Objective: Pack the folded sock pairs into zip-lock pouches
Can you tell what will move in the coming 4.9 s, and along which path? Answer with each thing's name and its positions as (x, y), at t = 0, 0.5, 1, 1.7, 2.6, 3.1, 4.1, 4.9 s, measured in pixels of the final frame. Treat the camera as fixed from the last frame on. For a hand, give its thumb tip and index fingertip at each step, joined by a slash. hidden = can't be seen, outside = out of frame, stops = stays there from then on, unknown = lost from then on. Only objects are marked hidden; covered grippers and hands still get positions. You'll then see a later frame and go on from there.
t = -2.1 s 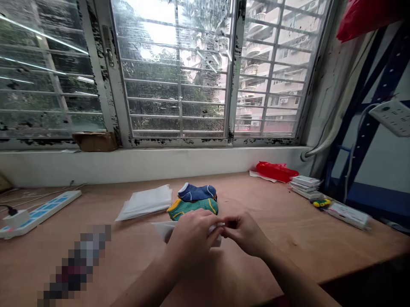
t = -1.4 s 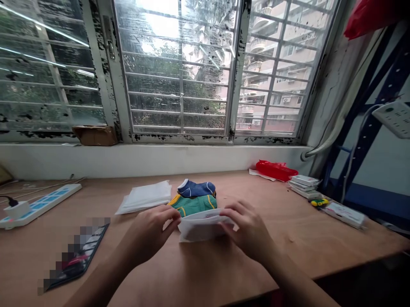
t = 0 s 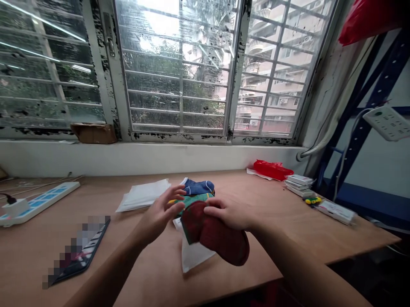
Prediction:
frosted zip-lock pouch: (194, 252) (194, 252) (194, 252) (210, 236) (147, 188) (147, 194) stops
dark red socks with green cuffs: (213, 233) (203, 228) (192, 201) stops
left hand: (184, 202)/(188, 191) (185, 231)/(195, 217) (171, 204)/(185, 204) (206, 268)/(209, 267) (136, 189)/(137, 187) (166, 206)/(167, 207) (168, 218)/(171, 212) (167, 218)/(170, 212)
right hand: (205, 210)/(201, 215) (223, 232)/(208, 216) (211, 203)/(201, 203) (222, 193)/(220, 193) (224, 194)/(223, 196) (223, 203)/(220, 195) (222, 206)/(222, 199) (223, 206)/(221, 200)

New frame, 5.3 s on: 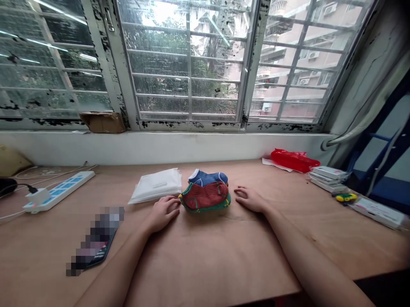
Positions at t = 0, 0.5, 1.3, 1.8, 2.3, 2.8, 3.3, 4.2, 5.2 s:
dark red socks with green cuffs: (204, 195) (204, 195) (204, 195) (204, 195) (204, 195) (201, 196) (198, 196) (203, 215) (218, 206)
left hand: (179, 209)/(181, 203) (179, 210)/(181, 203) (179, 209)/(181, 204) (179, 210)/(181, 203) (178, 210)/(181, 204) (179, 209)/(182, 204) (178, 211)/(181, 205) (189, 202)/(190, 197) (152, 191)/(151, 190)
right hand: (237, 199)/(234, 191) (237, 198)/(234, 191) (236, 198)/(234, 192) (237, 199)/(234, 192) (236, 199)/(234, 192) (218, 205)/(211, 198) (210, 207)/(201, 200) (205, 217)/(201, 200) (220, 195)/(217, 196)

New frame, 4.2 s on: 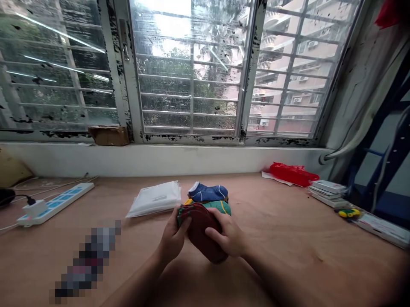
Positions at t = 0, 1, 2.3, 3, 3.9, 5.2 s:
frosted zip-lock pouch: (156, 197) (162, 193) (211, 223) (210, 245) (213, 261) (218, 235)
dark red socks with green cuffs: (203, 230) (219, 221) (216, 247) (237, 196) (210, 207) (233, 227)
left hand: (189, 216)/(190, 210) (152, 203)/(151, 203) (200, 218)/(204, 223) (209, 245)/(198, 254) (200, 254)/(207, 233) (212, 197)/(214, 209)
right hand: (205, 232)/(201, 213) (221, 208)/(218, 209) (220, 239)/(217, 235) (242, 173)/(231, 166) (220, 200)/(216, 188) (233, 213)/(223, 206)

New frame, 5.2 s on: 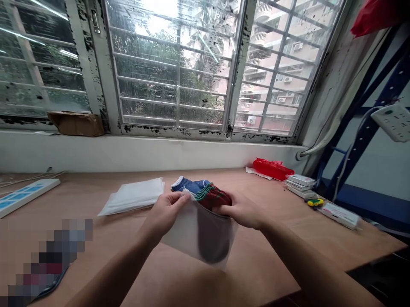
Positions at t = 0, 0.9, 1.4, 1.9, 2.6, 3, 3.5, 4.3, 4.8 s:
frosted zip-lock pouch: (197, 232) (196, 181) (197, 183) (198, 188) (200, 183) (186, 173) (224, 195) (265, 212) (270, 206)
dark red socks with green cuffs: (214, 222) (200, 186) (196, 187) (196, 189) (198, 185) (183, 178) (228, 202) (265, 211) (269, 205)
green socks with yellow cuffs: (177, 206) (177, 206) (177, 206) (177, 206) (177, 206) (177, 206) (177, 206) (177, 206) (186, 209)
left hand: (193, 194)/(195, 206) (201, 165)/(203, 170) (197, 163)/(198, 168) (199, 165)/(199, 171) (201, 166)/(200, 170) (174, 149)/(173, 148) (213, 171)/(213, 175) (172, 202)/(173, 199) (171, 221)/(180, 209)
right hand: (214, 210)/(204, 203) (196, 183)/(204, 188) (186, 178)/(192, 187) (180, 183)/(178, 182) (199, 164)/(199, 166) (215, 182)/(214, 186) (228, 197)/(230, 199) (259, 220)/(255, 199) (257, 207)/(257, 193)

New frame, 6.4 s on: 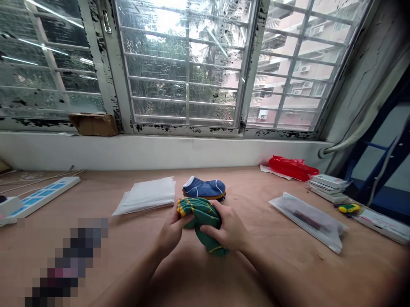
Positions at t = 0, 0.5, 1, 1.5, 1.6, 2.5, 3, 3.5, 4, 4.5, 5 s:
green socks with yellow cuffs: (204, 222) (202, 228) (209, 236) (209, 232) (209, 236) hidden (239, 184) (242, 171) (229, 156) (228, 161) (224, 163)
frosted zip-lock pouch: (149, 194) (149, 194) (149, 194) (152, 193) (152, 192) (173, 179) (195, 186) (198, 206) (218, 215) (207, 199) (205, 190)
left hand: (193, 213)/(192, 202) (200, 221)/(196, 213) (202, 218)/(194, 205) (148, 197)/(149, 195) (143, 199)/(144, 197) (161, 166)/(158, 162) (182, 171)/(185, 177) (198, 185)/(190, 198) (221, 205)/(213, 214) (206, 198)/(196, 195) (201, 169)/(199, 162)
right hand: (202, 227)/(202, 208) (205, 227)/(202, 216) (205, 219)/(205, 222) (206, 217)/(209, 221) (206, 218)/(207, 222) (204, 198)/(194, 195) (217, 195)/(218, 199) (238, 162)/(231, 163) (233, 150)/(229, 147) (232, 157)/(223, 148) (227, 157)/(223, 145)

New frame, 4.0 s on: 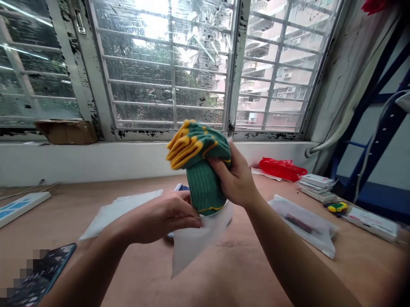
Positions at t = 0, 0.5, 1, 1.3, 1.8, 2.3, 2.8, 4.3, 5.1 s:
green socks with yellow cuffs: (202, 166) (204, 172) (203, 173) (194, 180) (196, 189) (195, 188) (195, 195) (187, 212) (180, 212)
frosted zip-lock pouch: (197, 235) (187, 214) (185, 204) (183, 206) (180, 200) (178, 198) (184, 205) (184, 210) (182, 208)
left hand: (203, 221)/(194, 233) (187, 213)/(176, 209) (180, 179)/(181, 170) (176, 173)/(173, 164) (176, 169)/(177, 174) (180, 172)/(182, 173) (189, 176)/(193, 176) (182, 173)/(185, 180) (175, 169)/(177, 172)
right hand: (213, 156)/(210, 153) (213, 164)/(204, 155) (209, 163)/(206, 151) (201, 167)/(199, 157) (196, 185)/(190, 175) (191, 187)/(188, 179) (192, 199)/(196, 197) (183, 195)/(185, 201) (192, 183)/(193, 186)

